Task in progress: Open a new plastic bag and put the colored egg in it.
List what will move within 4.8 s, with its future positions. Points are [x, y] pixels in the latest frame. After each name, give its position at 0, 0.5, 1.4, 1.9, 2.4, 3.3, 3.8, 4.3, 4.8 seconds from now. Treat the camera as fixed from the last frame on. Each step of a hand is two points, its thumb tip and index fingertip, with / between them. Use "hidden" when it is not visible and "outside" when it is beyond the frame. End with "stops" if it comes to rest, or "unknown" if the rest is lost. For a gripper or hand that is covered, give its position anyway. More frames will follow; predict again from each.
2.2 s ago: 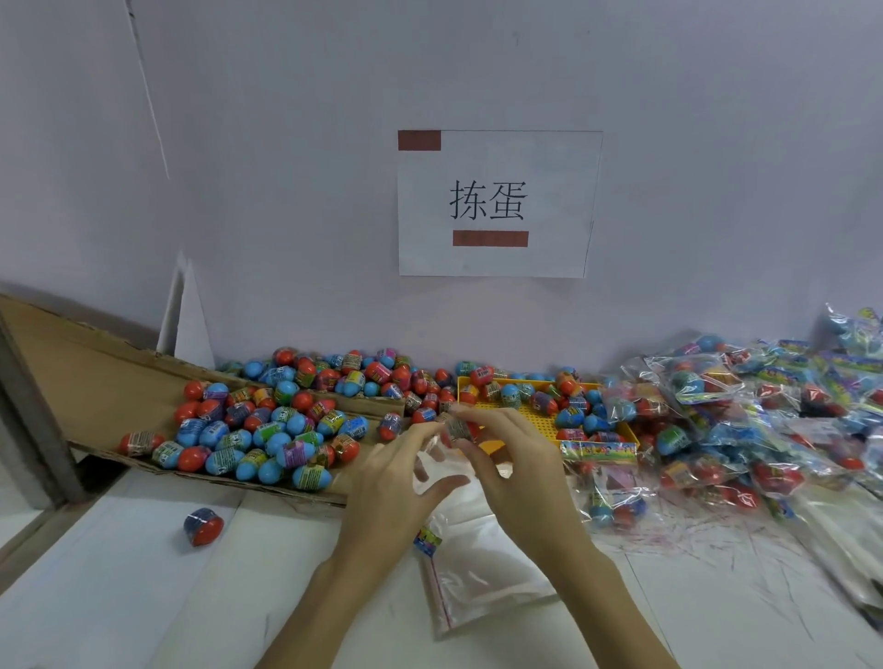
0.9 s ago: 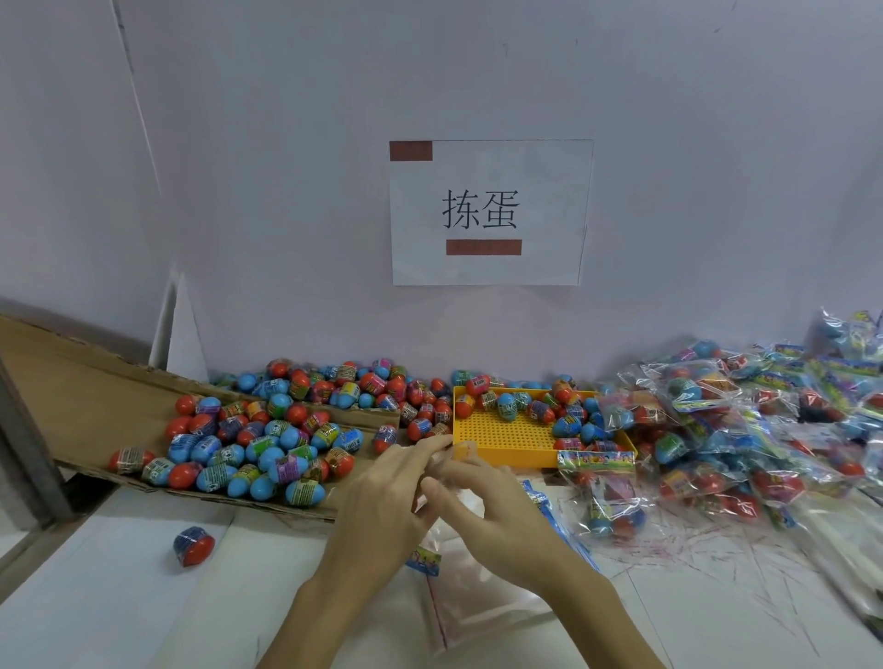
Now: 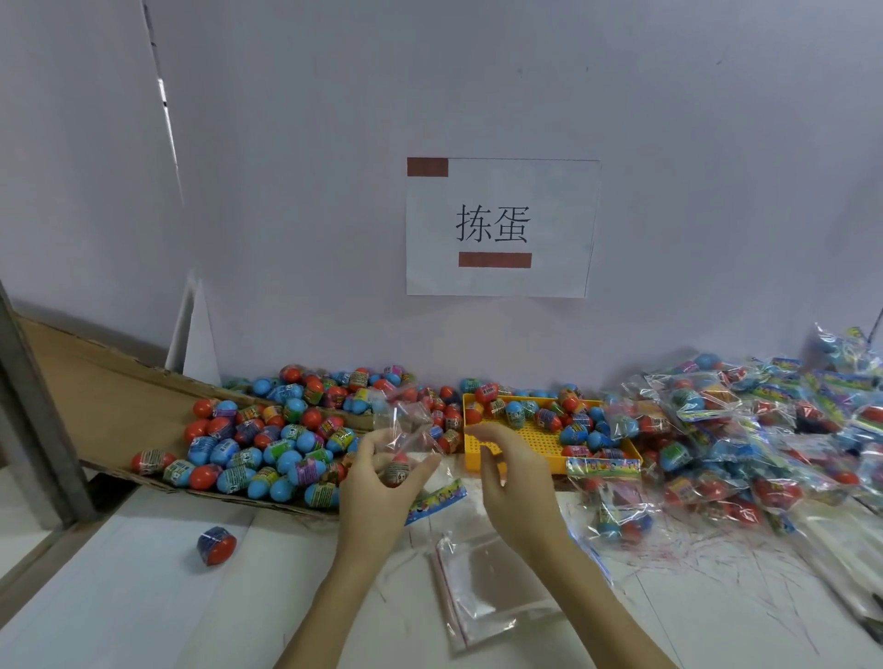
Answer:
clear plastic bag with colorful header: [417, 462] [406, 461] [436, 465] [437, 479] [449, 485] [442, 477] [433, 461] [435, 468] [430, 479]
red egg with dark wrapper: [396, 473] [389, 470] [422, 473] [421, 481] [429, 492] hidden hidden hidden hidden
red egg with orange wrapper: hidden hidden [473, 434] [451, 463] [453, 491] [455, 465] [445, 472] [443, 485] [450, 486]
left hand: [437, 457]/[404, 430] [420, 454]/[402, 432] [452, 468]/[438, 424] [461, 475]/[447, 432] [481, 506]/[459, 444] [427, 431]/[434, 443] [438, 453]/[436, 432] [446, 460]/[447, 428] [446, 463]/[444, 440]
right hand: [485, 447]/[467, 426] [431, 433]/[433, 416] [472, 449]/[474, 417] [461, 477]/[457, 448] [470, 487]/[449, 472] [463, 474]/[468, 459] [461, 473]/[457, 469] [457, 468]/[457, 438] [469, 458]/[460, 440]

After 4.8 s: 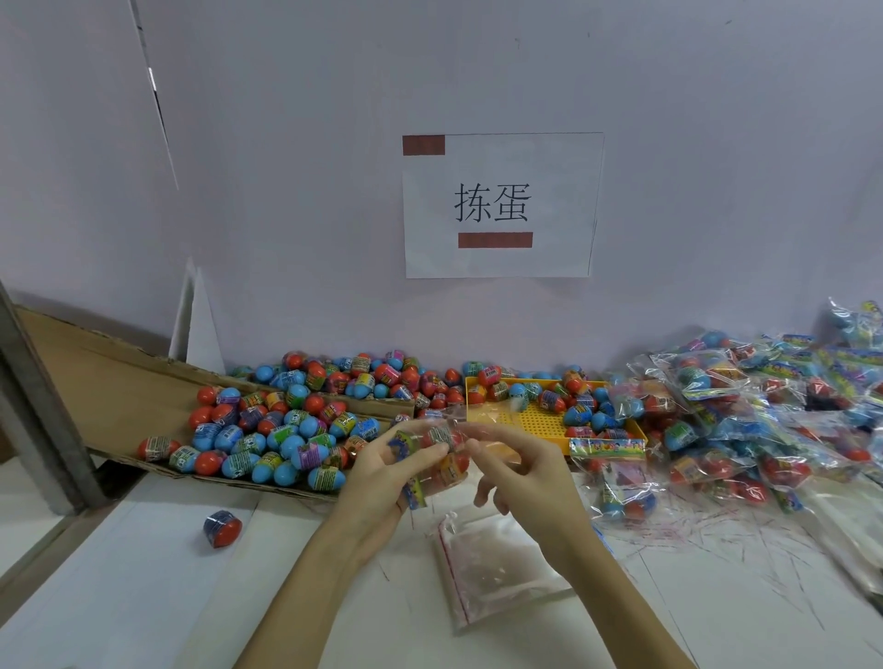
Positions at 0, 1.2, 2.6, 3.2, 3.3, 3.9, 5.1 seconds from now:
clear plastic bag with colorful header: [430, 461] [360, 423] [424, 453] [430, 450] [429, 453] [440, 450] [419, 448]
red egg with orange wrapper: [450, 468] [372, 425] hidden hidden hidden [443, 487] [434, 479]
red egg with pink patterned wrapper: [488, 375] [488, 375] [488, 375] [488, 375] [488, 375] [488, 375] [487, 401]
left hand: [445, 445]/[445, 423] [389, 416]/[372, 414] [443, 452]/[425, 432] [455, 461]/[434, 433] [456, 464]/[438, 437] [462, 451]/[451, 440] [446, 449]/[424, 430]
right hand: [469, 440]/[459, 422] [424, 468]/[378, 419] [429, 448]/[428, 435] [436, 440]/[421, 433] [435, 448]/[424, 434] [496, 397]/[492, 406] [481, 407]/[483, 384]

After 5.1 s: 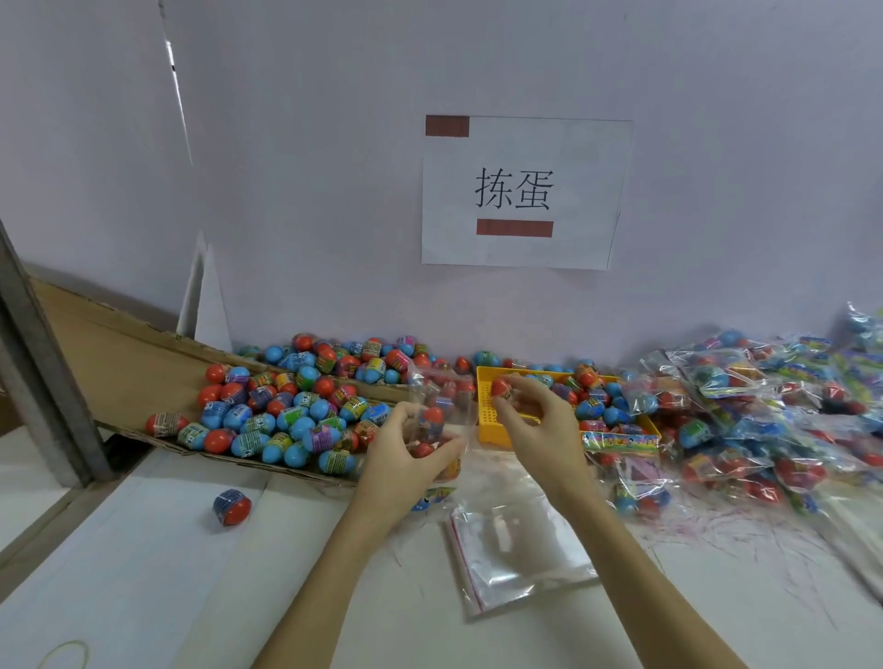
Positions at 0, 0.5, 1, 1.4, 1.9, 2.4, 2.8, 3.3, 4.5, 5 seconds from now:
clear plastic bag with colorful header: [435, 435] [454, 438] [464, 436] [463, 440] [466, 454] [476, 449] [460, 442] [439, 452] [465, 417] [459, 435]
red egg with orange wrapper: [448, 466] hidden hidden hidden hidden hidden hidden [455, 477] [481, 442] [466, 463]
red egg with blue-purple wrapper: [429, 425] [455, 439] [463, 441] [453, 456] hidden hidden hidden [437, 453] [453, 419] [452, 423]
red egg with pink patterned wrapper: [504, 390] [498, 389] [492, 402] [474, 423] [468, 444] [477, 445] [451, 438] [418, 453] hidden hidden
left hand: [462, 436]/[439, 417] [479, 447]/[465, 412] [483, 450]/[482, 409] [489, 452]/[485, 417] [490, 469]/[481, 440] [502, 450]/[492, 414] [474, 431]/[476, 397] [428, 413]/[452, 392] [457, 430]/[452, 400] [454, 422]/[453, 412]
right hand: [498, 396]/[500, 373] [487, 405]/[493, 374] [483, 415]/[496, 384] [479, 425]/[476, 404] [479, 431]/[477, 431] [489, 426]/[473, 430] [467, 436]/[438, 424] [456, 441]/[476, 385] [489, 418]/[474, 404] [472, 435]/[466, 420]

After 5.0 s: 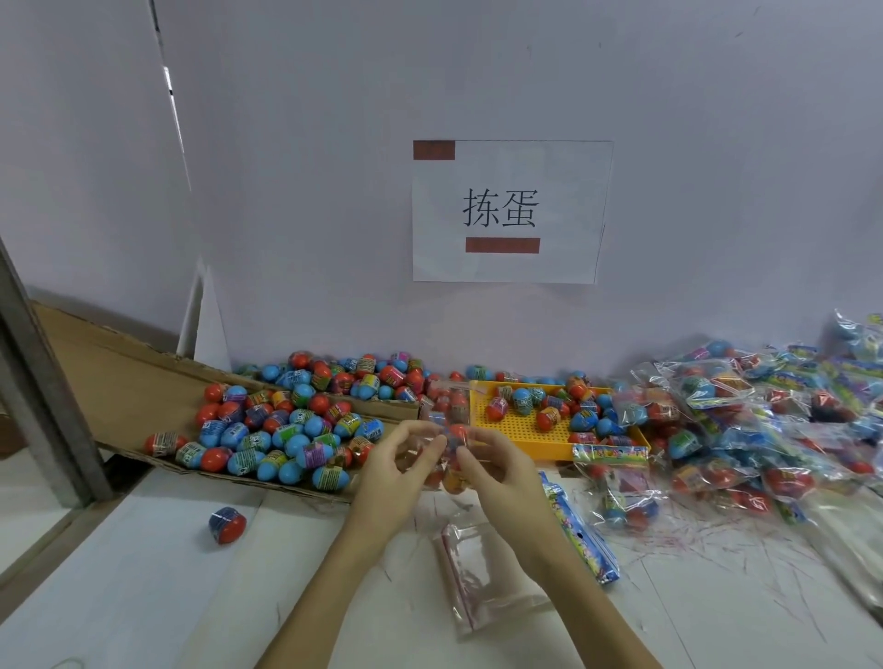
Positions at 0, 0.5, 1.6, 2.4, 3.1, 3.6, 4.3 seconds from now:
clear plastic bag with colorful header: [447, 450] [449, 458] [447, 474] [449, 466] [445, 462] [449, 466] [452, 465]
red egg with orange wrapper: [454, 477] [468, 482] [464, 499] [460, 487] [458, 490] [456, 492] hidden
red egg with blue-purple wrapper: [440, 438] [438, 442] [439, 458] [444, 454] [438, 454] [446, 453] [445, 457]
red egg with yellow patterned wrapper: [548, 418] [548, 418] [504, 412] [481, 426] [485, 427] [504, 413] [490, 450]
left hand: [442, 437]/[441, 427] [458, 442]/[461, 423] [467, 455]/[459, 435] [469, 460]/[467, 415] [458, 464]/[466, 410] [469, 458]/[465, 406] [465, 467]/[469, 422]
right hand: [459, 450]/[454, 435] [461, 446]/[449, 439] [507, 419]/[512, 394] [478, 442]/[476, 406] [478, 436]/[482, 416] [497, 427]/[506, 409] [473, 462]/[479, 431]

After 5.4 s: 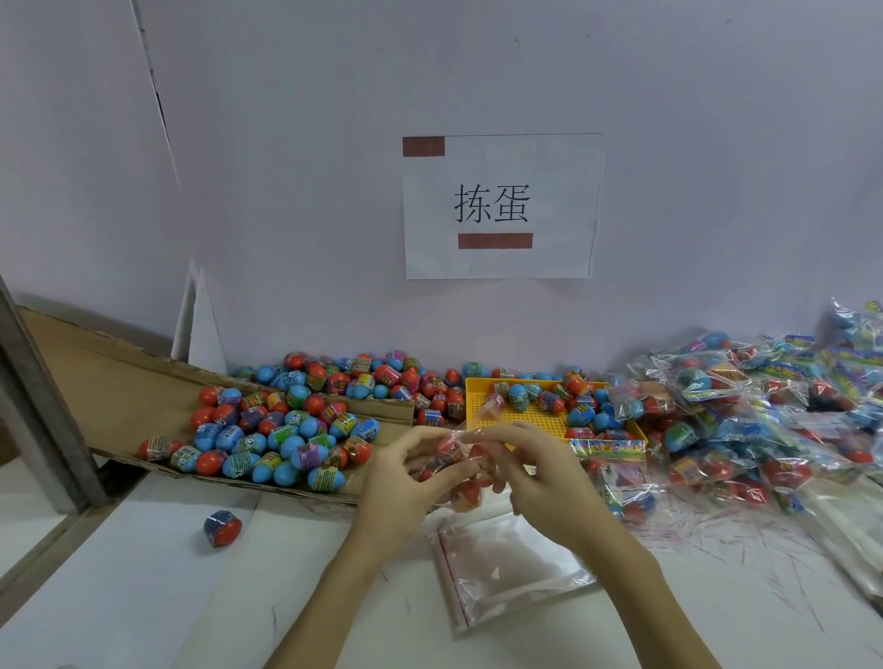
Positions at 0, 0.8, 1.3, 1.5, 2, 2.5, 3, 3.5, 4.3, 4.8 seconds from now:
clear plastic bag with colorful header: [462, 472] [450, 481] [449, 467] [460, 476] [457, 504] [462, 521] [455, 520] [455, 523] [411, 477] [435, 478]
red egg with dark wrapper: hidden [437, 497] [442, 490] [453, 504] [451, 522] [452, 542] [440, 538] [439, 545] [400, 498] [422, 503]
red egg with orange wrapper: [466, 495] [465, 500] [474, 482] [485, 490] [481, 515] [485, 539] [474, 541] [475, 547] [431, 497] [456, 497]
red egg with blue-purple wrapper: [444, 452] [442, 458] [441, 461] [449, 472] [456, 490] [460, 510] [454, 505] [455, 509] [406, 471] [430, 476]
red egg with yellow patterned wrapper: [480, 458] [470, 457] [464, 439] [468, 447] [476, 472] [483, 497] [483, 496] [484, 503] [435, 457] [455, 456]
left hand: [474, 464]/[457, 433] [461, 439]/[460, 427] [443, 428]/[438, 427] [425, 419]/[431, 422] [446, 434]/[447, 427] [454, 448]/[468, 449] [455, 448]/[469, 452] [460, 451]/[472, 453] [387, 413]/[403, 412] [403, 418]/[418, 415]
right hand: [491, 443]/[462, 441] [480, 461]/[474, 443] [479, 430]/[480, 417] [490, 435]/[481, 444] [472, 441]/[458, 423] [469, 449]/[469, 448] [473, 444]/[467, 438] [475, 448]/[480, 454] [522, 444]/[523, 446] [508, 442]/[486, 413]

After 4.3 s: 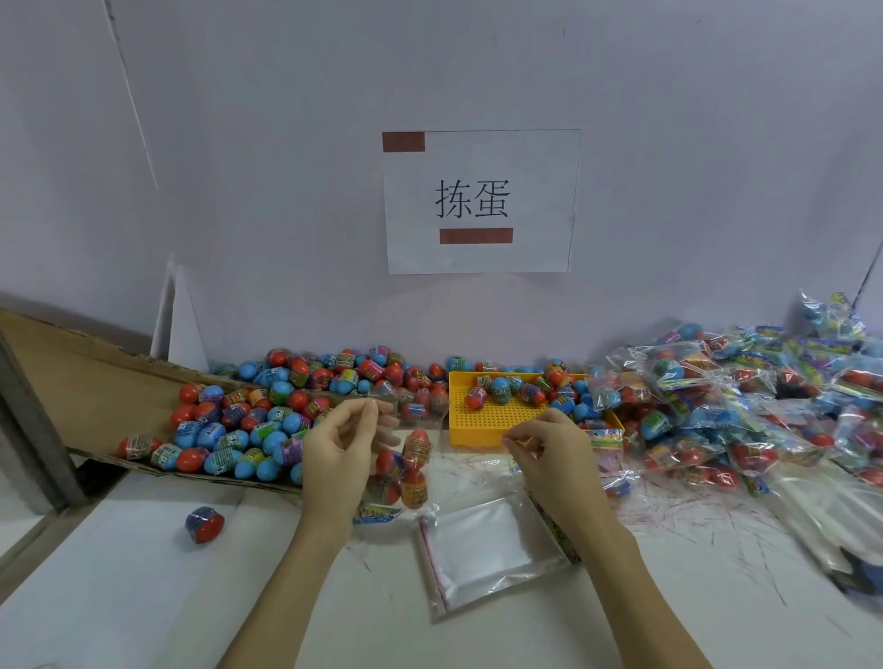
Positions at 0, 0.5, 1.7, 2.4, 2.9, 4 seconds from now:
clear plastic bag with colorful header: [393, 469] [417, 469] [446, 479] [451, 486] [450, 483] [444, 460]
red egg with dark wrapper: [382, 490] [404, 494] [431, 499] [435, 505] [435, 501] [462, 478]
red egg with orange wrapper: [413, 488] [437, 487] [462, 493] [469, 497] [468, 494] [461, 445]
red egg with blue-purple wrapper: [388, 463] [411, 468] [436, 471] [441, 475] [441, 470] [433, 471]
red egg with yellow patterned wrapper: [417, 448] [436, 447] [460, 445] [465, 450] [464, 445] [421, 437]
left hand: [369, 407]/[385, 405] [384, 411]/[399, 408] [405, 430]/[407, 413] [402, 444]/[415, 430] [416, 442]/[417, 424] [405, 418]/[419, 424]
right hand: [502, 435]/[504, 437] [489, 433]/[467, 405] [483, 427]/[477, 412] [495, 437]/[480, 428] [483, 435]/[477, 427] [473, 426]/[469, 436]

